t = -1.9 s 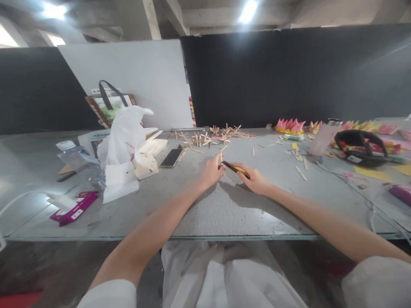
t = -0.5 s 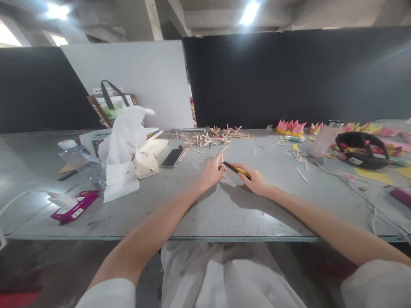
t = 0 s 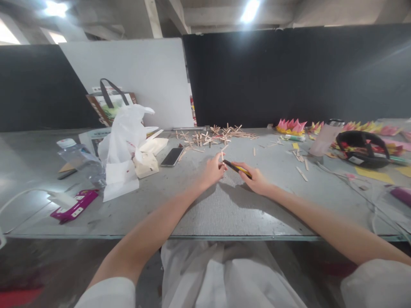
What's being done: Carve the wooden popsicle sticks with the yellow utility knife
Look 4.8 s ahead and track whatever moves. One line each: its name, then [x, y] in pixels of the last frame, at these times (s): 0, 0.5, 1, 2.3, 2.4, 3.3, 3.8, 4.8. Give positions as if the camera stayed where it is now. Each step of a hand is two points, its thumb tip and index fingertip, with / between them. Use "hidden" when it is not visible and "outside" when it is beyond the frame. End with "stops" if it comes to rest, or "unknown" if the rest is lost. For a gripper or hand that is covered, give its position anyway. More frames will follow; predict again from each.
left hand: [223, 166]/[226, 156] [225, 165]/[227, 154] [221, 166]/[228, 154] [226, 160]/[222, 149] [226, 161]/[223, 150] [224, 164]/[225, 151] [217, 161]/[217, 149] [226, 163]/[223, 153]

